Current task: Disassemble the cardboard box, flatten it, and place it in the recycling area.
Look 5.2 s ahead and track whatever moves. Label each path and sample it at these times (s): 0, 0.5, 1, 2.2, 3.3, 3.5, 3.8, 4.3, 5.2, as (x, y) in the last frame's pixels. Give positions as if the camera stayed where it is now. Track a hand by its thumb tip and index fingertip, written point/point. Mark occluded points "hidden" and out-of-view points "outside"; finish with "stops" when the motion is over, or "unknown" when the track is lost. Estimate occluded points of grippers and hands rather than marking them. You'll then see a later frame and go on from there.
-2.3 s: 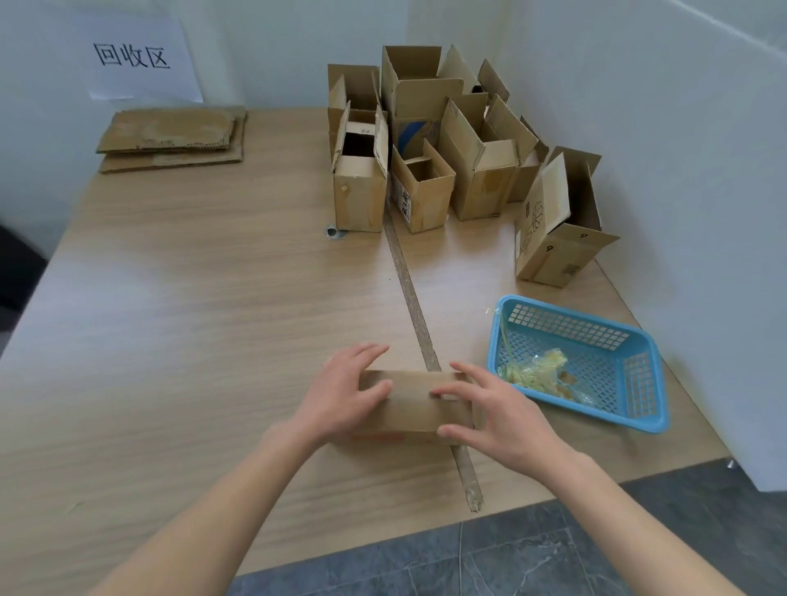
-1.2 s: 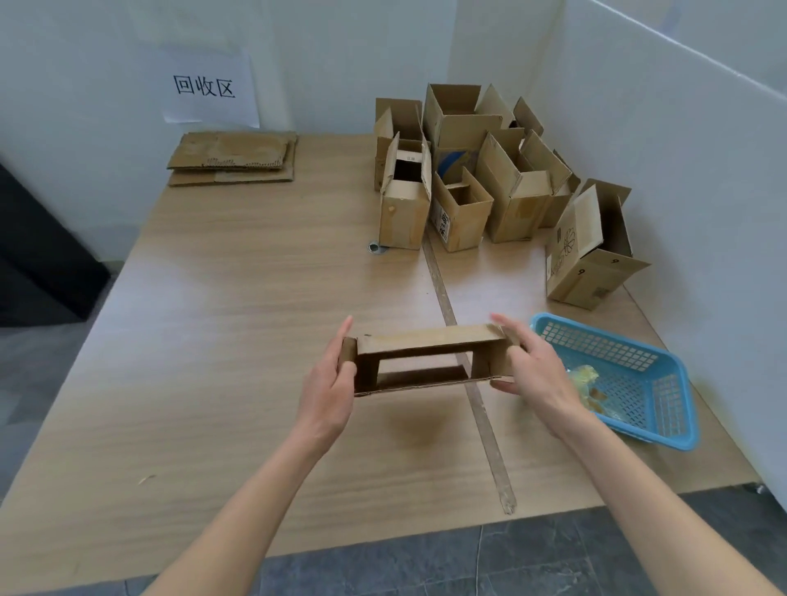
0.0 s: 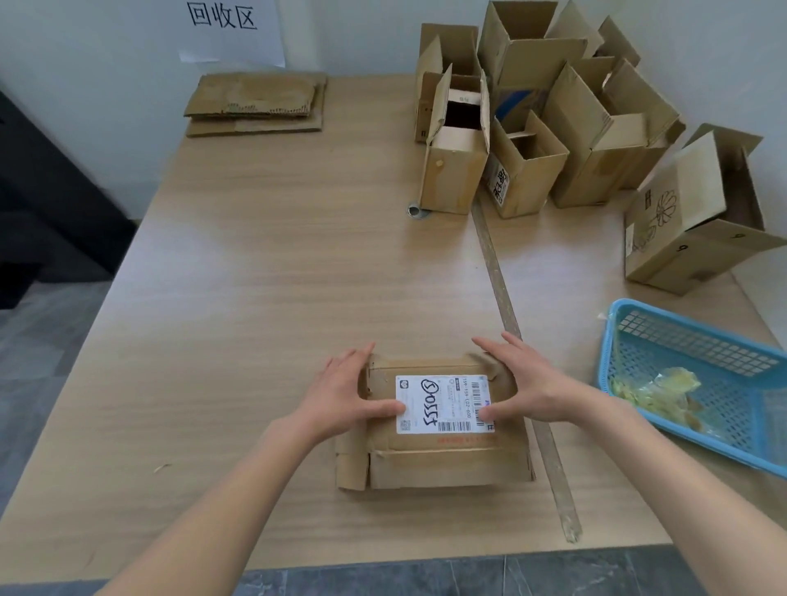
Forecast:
cardboard box with handwritten label: (434, 424) (439, 434) (436, 441) (429, 440) outside hidden hidden outside outside
left hand: (405, 404)/(372, 338) (409, 425)/(393, 339) (401, 430)/(401, 388) (390, 470)/(324, 415) unknown
right hand: (476, 417)/(474, 334) (493, 421)/(487, 360) (454, 429)/(464, 379) (487, 471)/(526, 424) outside outside unknown

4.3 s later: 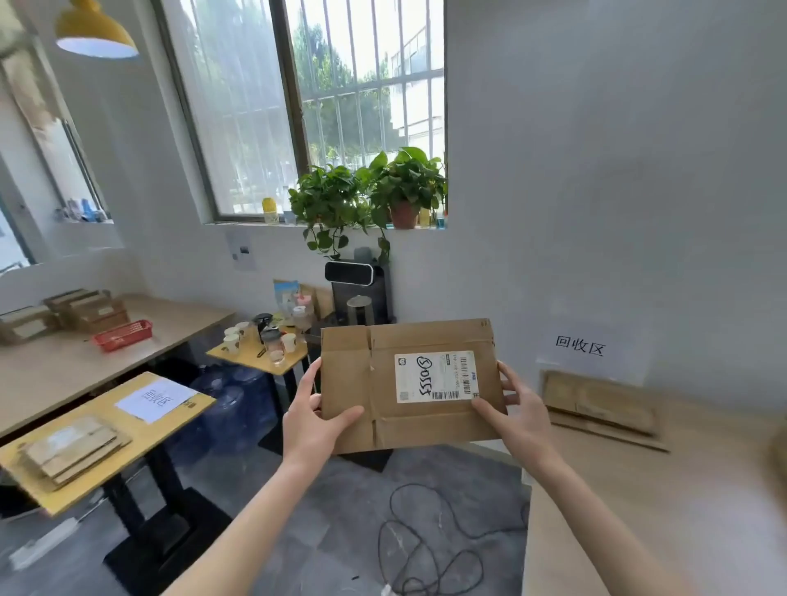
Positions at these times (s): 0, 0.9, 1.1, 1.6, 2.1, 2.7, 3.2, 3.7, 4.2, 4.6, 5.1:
cardboard box with handwritten label: (412, 385) (505, 329) (526, 330) (577, 360) (593, 395) stops
left hand: (365, 407)/(318, 357) (470, 327)/(456, 296) (491, 327)/(480, 298) (546, 351)/(540, 327) (571, 390)/(558, 374) (571, 393)/(558, 378) (576, 370)/(570, 357) (550, 353)/(549, 330) (634, 383)/(637, 343) outside outside
right hand: (472, 400)/(496, 361) (540, 346)/(567, 333) (559, 348)/(578, 333) (609, 375)/(635, 370) (634, 401)/(652, 402) (633, 407)/(648, 408) (627, 384)/(639, 377) (591, 364)/(612, 349) (711, 412)/(750, 388) outside outside

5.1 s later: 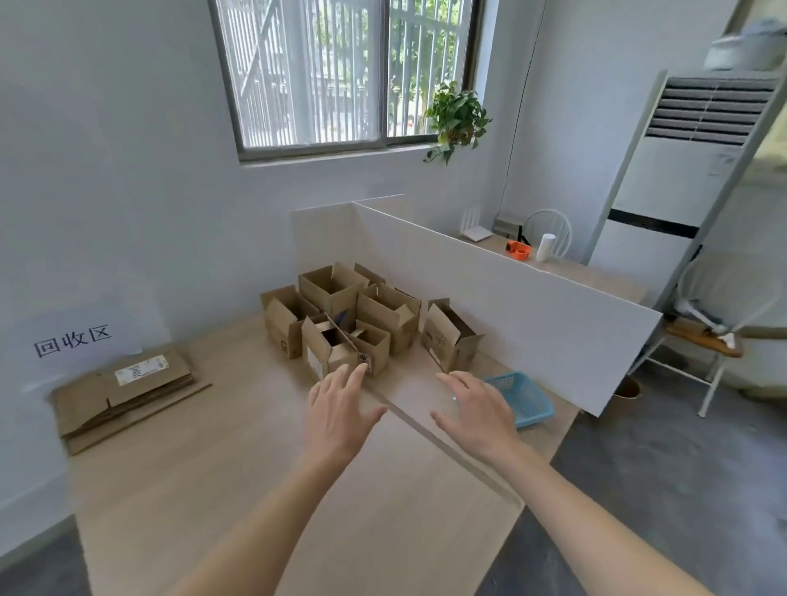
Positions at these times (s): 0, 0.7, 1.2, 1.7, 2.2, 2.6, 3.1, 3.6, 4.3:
narrow taped cardboard box with shipping label: (330, 350) (330, 350) (330, 350) (325, 361) (356, 375) (376, 366) (388, 403) (397, 470) (380, 458)
left hand: (386, 402)/(362, 359) (343, 359)/(318, 333) (330, 369)/(307, 351) (328, 383)/(305, 367) (350, 402)/(323, 378) (384, 413)/(342, 368) (409, 429)/(373, 404) (391, 446)/(346, 453) (421, 450)/(395, 426)
right hand: (432, 407)/(439, 370) (368, 361)/(367, 336) (337, 370)/(342, 345) (330, 380)/(342, 360) (381, 369)/(376, 341) (419, 355)/(411, 321) (422, 358)/(418, 355) (432, 439)/(424, 430) (429, 448)/(427, 434)

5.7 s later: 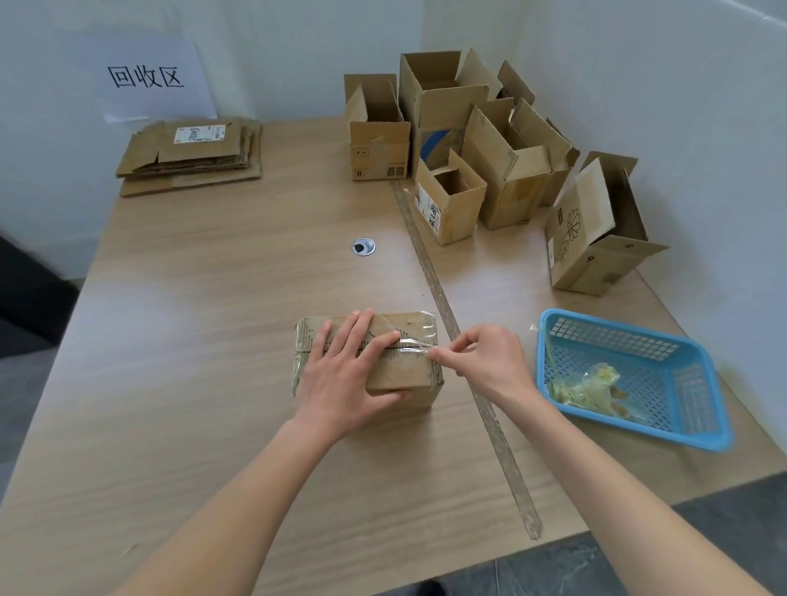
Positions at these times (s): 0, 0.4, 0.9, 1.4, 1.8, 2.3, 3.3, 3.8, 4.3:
right hand: (428, 349)/(449, 354) (435, 309)/(434, 316) (442, 320)/(426, 314) (451, 319)/(435, 314) (450, 323)/(432, 311) (433, 322)/(433, 321) (442, 348)/(447, 352) (466, 333)/(458, 326) (447, 385)/(450, 381)

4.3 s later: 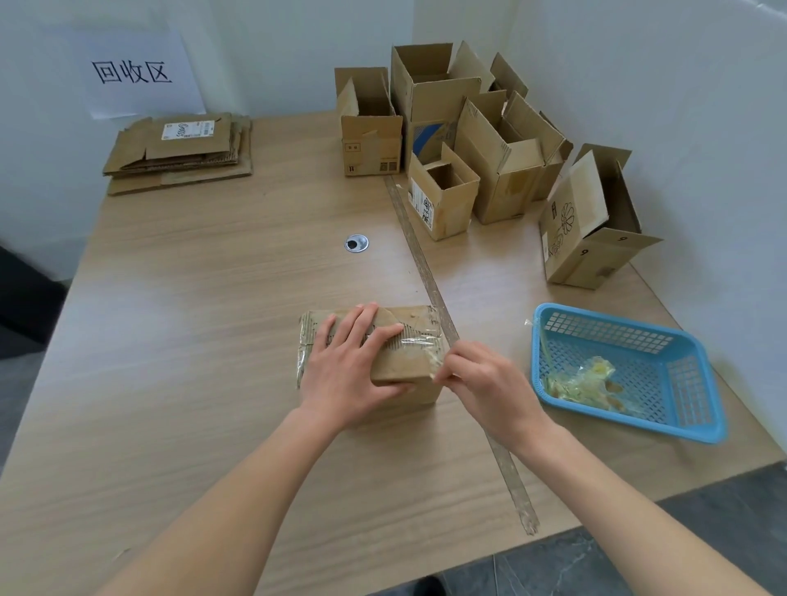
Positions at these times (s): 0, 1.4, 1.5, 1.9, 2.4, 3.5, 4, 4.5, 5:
right hand: (441, 381)/(444, 377) (435, 363)/(431, 345) (431, 378)/(431, 349) (501, 361)/(497, 355) (570, 387)/(570, 377) (548, 375)/(535, 374) (453, 350)/(444, 326) (441, 347)/(437, 327) (447, 337)/(445, 340)

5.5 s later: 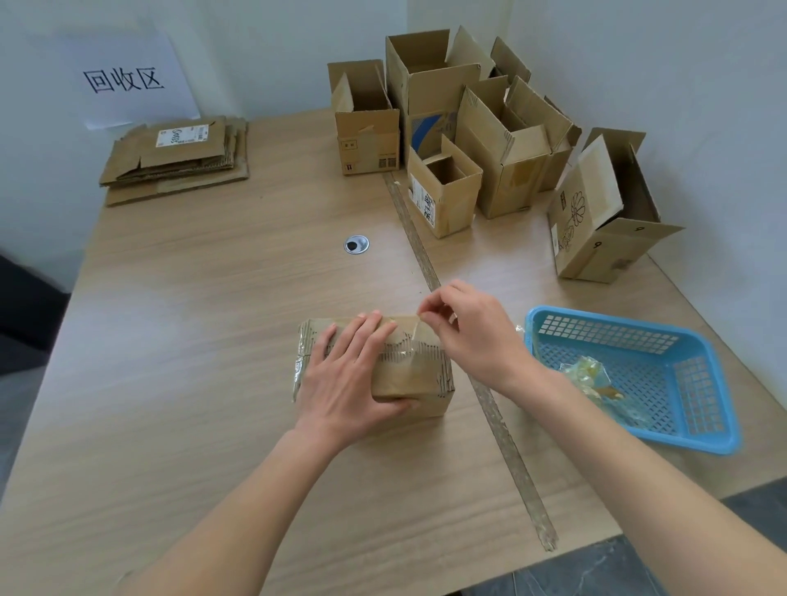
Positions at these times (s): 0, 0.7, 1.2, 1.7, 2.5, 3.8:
narrow taped cardboard box with shipping label: (375, 366) (395, 362) (423, 368) (431, 368) (422, 382) (431, 380)
strip of clear packing tape: (412, 335) (391, 331) (437, 308) (435, 308) (477, 323) (604, 298)
left hand: (417, 403)/(390, 322) (368, 383)/(364, 343) (398, 402)/(388, 335) (461, 405)/(408, 325) (464, 407)/(435, 325) (443, 408)/(441, 327)
right hand: (425, 317)/(424, 316) (400, 385)/(425, 379) (446, 290)/(458, 297) (441, 319)/(441, 317) (458, 333)/(461, 315) (687, 266)/(670, 280)

